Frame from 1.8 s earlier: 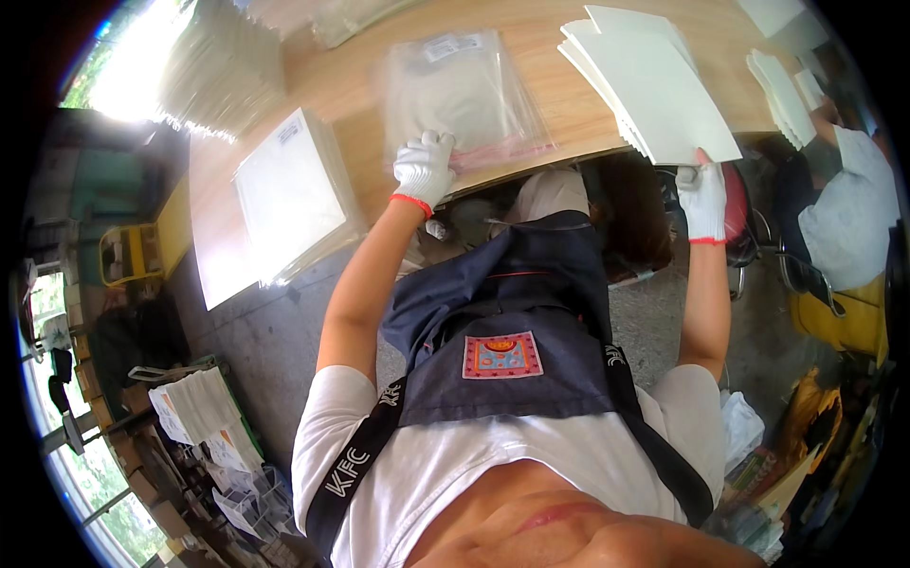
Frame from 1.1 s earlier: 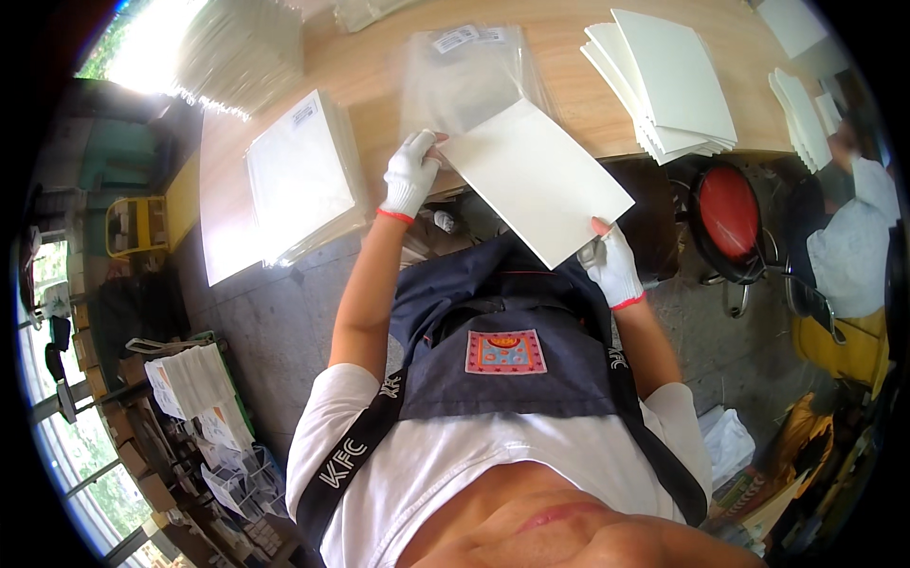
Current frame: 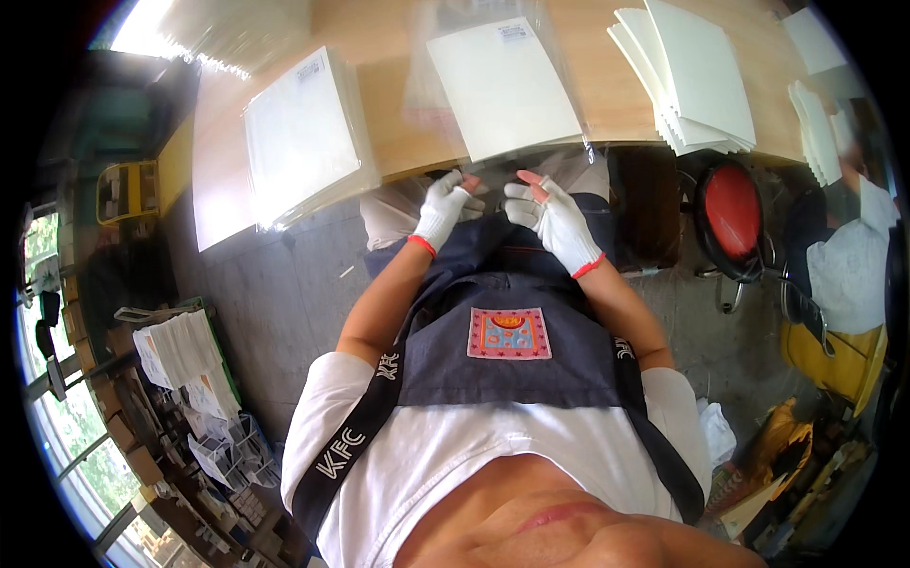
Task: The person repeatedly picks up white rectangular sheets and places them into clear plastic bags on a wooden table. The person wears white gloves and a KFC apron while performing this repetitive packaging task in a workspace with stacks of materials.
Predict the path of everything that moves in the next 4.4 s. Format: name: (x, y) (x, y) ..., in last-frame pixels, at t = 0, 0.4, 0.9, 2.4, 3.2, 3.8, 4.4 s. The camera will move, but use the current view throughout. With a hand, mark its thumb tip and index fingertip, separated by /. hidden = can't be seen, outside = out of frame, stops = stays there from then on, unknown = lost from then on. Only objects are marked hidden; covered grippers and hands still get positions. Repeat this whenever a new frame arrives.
white rectangular sheet: (503, 88) (503, 90) (497, 100) (296, 133) (297, 141) stops
white rectangular sheet: (701, 68) (701, 68) (701, 68) (701, 68) (703, 70) (683, 101) (547, 156)
clear plastic bag: (505, 95) (505, 97) (498, 107) (296, 133) (297, 141) stops
left hand: (473, 181)/(478, 183) (460, 181)/(467, 184) (446, 191)/(445, 186) (261, 213)/(257, 201) (470, 142)/(473, 120) (446, 120)/(454, 102) (431, 122)/(447, 107)
right hand: (538, 181)/(521, 175) (475, 183)/(479, 175) (657, 226)/(654, 225) (352, 146)/(365, 149) (701, 120)/(690, 114) (716, 170)/(709, 159) (608, 207)/(599, 193)

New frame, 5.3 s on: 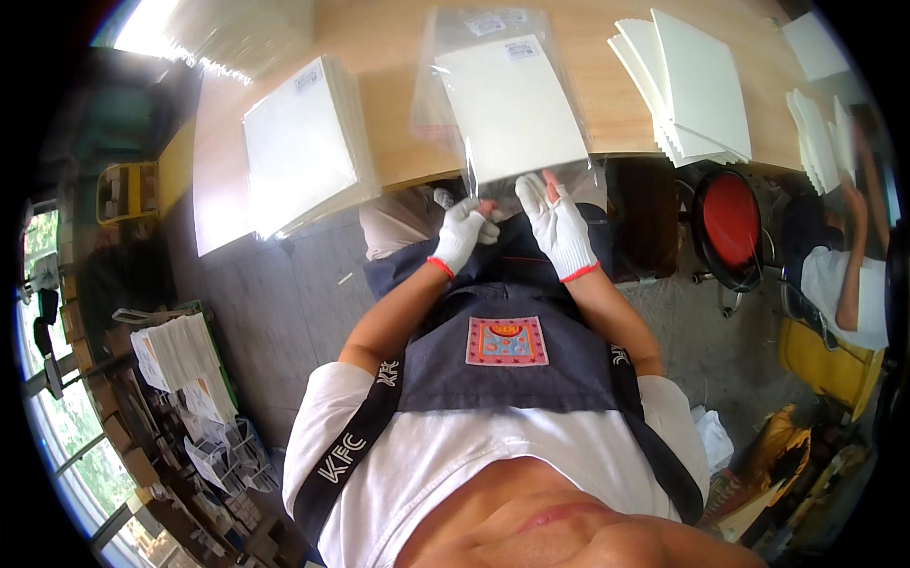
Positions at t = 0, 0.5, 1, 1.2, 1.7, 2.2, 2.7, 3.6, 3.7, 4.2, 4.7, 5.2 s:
white rectangular sheet: (512, 108) (503, 105) (497, 113) (496, 113) (485, 128) (421, 123) (298, 144) stops
white rectangular sheet: (702, 82) (702, 82) (702, 82) (702, 82) (702, 82) (702, 82) (702, 82) (701, 104) (693, 108) (562, 206) (557, 184) (528, 156)
clear plastic bag: (512, 114) (505, 112) (498, 120) (497, 120) (485, 128) (421, 123) (298, 144) stops
left hand: (486, 204)/(494, 208) (455, 199)/(462, 198) (446, 204)/(448, 207) (435, 195)/(442, 185) (437, 191)/(432, 190) (368, 202)/(362, 186) (260, 240)/(249, 223) (463, 140)/(467, 120) (465, 145)/(470, 123) (464, 143)/(468, 131) (442, 141)/(450, 130) (450, 157)/(430, 129)
right hand: (559, 185)/(545, 174) (472, 200)/(476, 190) (680, 207)/(673, 200) (627, 233)/(636, 230) (548, 168)/(555, 171) (509, 170)/(502, 175) (405, 136)/(399, 144) (692, 156)/(678, 157) (707, 169)/(696, 165) (643, 226)/(620, 205) (620, 219)/(607, 205) (580, 207)/(571, 200)

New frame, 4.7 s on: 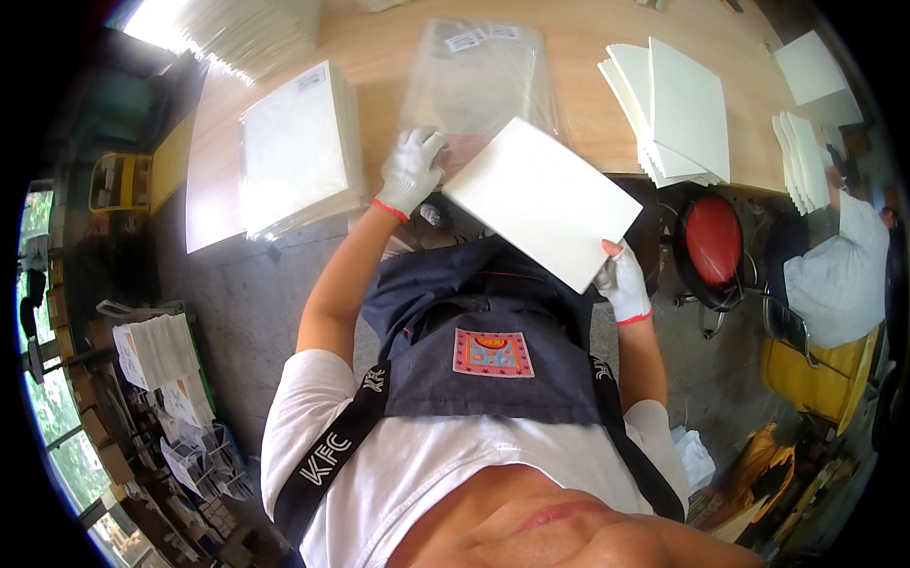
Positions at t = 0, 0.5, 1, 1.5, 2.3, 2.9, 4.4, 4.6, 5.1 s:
white rectangular sheet: (542, 202) (515, 174) (512, 158) (501, 120) (495, 131) (482, 146) (287, 151) stops
white rectangular sheet: (690, 106) (690, 106) (690, 106) (690, 106) (690, 106) (690, 106) (690, 108) (693, 101) (559, 205)
clear plastic bag: (476, 88) (480, 94) (507, 143) (499, 128) (495, 138) (482, 146) (287, 151) stops
left hand: (432, 156)/(441, 145) (439, 171)/(422, 143) (477, 232)/(486, 225) (452, 206)/(455, 210) (430, 212)/(433, 205) (425, 201)/(420, 200) (425, 187)/(435, 174) (455, 160)/(457, 138) (450, 149)/(455, 139)
right hand: (602, 237)/(589, 224) (563, 225)/(555, 218) (531, 218)/(523, 212) (483, 210)/(482, 205) (618, 259)/(620, 256) (548, 186)/(547, 194) (729, 171)/(719, 173) (726, 146)/(720, 147) (645, 203)/(627, 195)

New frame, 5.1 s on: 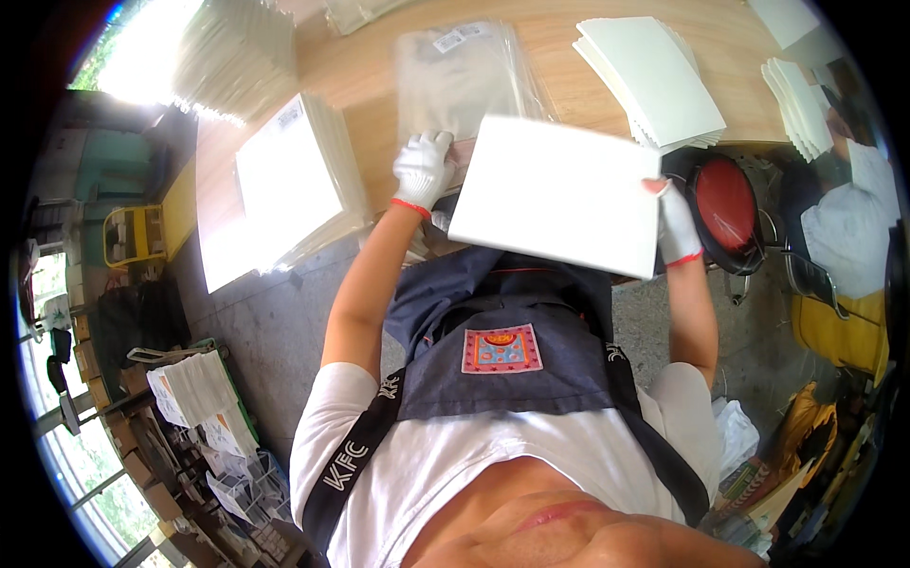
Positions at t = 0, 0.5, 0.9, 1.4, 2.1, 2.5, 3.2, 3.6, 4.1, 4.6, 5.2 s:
white rectangular sheet: (559, 193) (534, 174) (504, 173) (488, 134) (472, 126) (467, 136) (460, 150) (359, 149) (289, 184) stops
white rectangular sheet: (654, 80) (654, 80) (654, 80) (654, 80) (654, 80) (654, 80) (654, 80) (654, 80) (654, 80) (655, 79) (645, 123)
clear plastic bag: (462, 82) (461, 87) (457, 106) (490, 140) (474, 132) (469, 143) (460, 150) (359, 149) (289, 184) stops
left hand: (444, 155)/(446, 145) (435, 159)/(447, 149) (430, 178)/(413, 160) (486, 221)/(492, 218) (444, 218)/(454, 220) (421, 227)/(425, 224) (422, 212)/(418, 209) (308, 242)/(305, 224) (277, 284)/(267, 270) (439, 182)/(441, 162) (440, 148)/(449, 133)
right hand: (645, 176)/(626, 171) (598, 208)/(587, 195) (575, 205)/(567, 189) (550, 198)/(537, 187) (458, 224)/(460, 215) (641, 240)/(643, 236) (536, 168)/(542, 178) (449, 179)/(439, 175) (471, 154)/(456, 157) (673, 139)/(668, 143) (693, 169)/(689, 156)

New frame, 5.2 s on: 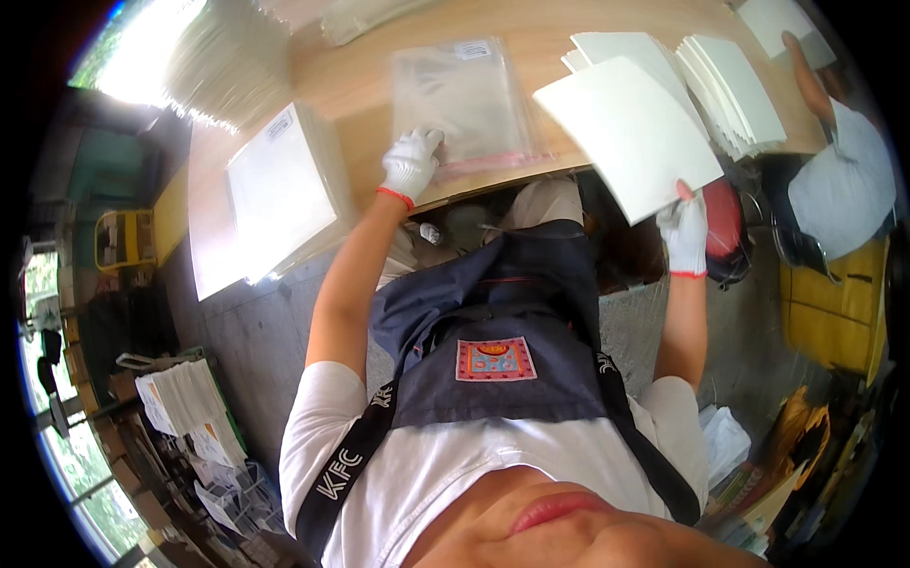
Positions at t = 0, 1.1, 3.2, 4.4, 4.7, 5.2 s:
white rectangular sheet: (631, 135) (524, 189) (442, 153) (286, 182) (278, 191) (278, 191)
clear plastic bag: (461, 105) (454, 101) (443, 160) (286, 182) (278, 191) (278, 191)
left hand: (430, 160)/(439, 145) (418, 165)/(435, 148) (401, 245)/(399, 232) (259, 264)/(256, 241) (260, 286)/(254, 274) (408, 226)/(413, 209)
right hand: (678, 179)/(674, 166) (577, 234)/(568, 225) (623, 247)/(633, 245) (387, 191)/(384, 191) (398, 184)/(394, 201) (666, 147)/(656, 149)

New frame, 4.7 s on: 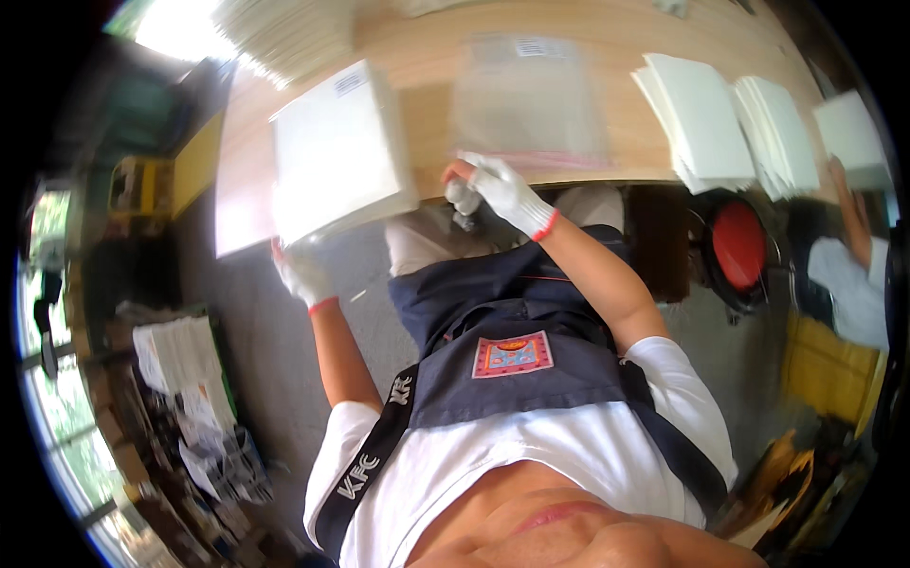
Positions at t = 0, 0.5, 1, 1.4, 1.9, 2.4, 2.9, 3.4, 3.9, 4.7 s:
white rectangular sheet: (701, 115) (699, 118) (699, 140) (578, 223) (575, 189) (558, 168) (542, 127) (538, 132) (536, 133) (462, 144)
clear plastic bag: (528, 102) (528, 102) (528, 102) (524, 92) (525, 93) (554, 153) (542, 134) (538, 139) (536, 139) (462, 144)
left hand: (288, 250)/(282, 236) (459, 210)/(469, 194) (497, 161)/(502, 144) (480, 153)/(489, 136) (489, 171)/(501, 147) (522, 232)/(531, 225) (490, 212)/(496, 218) (484, 218)/(490, 224) (497, 213)/(497, 207) (398, 221)/(397, 214)
right hand: (465, 165)/(457, 181) (712, 176)/(702, 176) (720, 203)/(717, 194) (653, 242)/(632, 224) (609, 246)/(600, 240) (581, 223)/(572, 219) (518, 219)/(518, 211) (629, 206)/(623, 203) (605, 212)/(605, 193) (533, 195)/(521, 190)

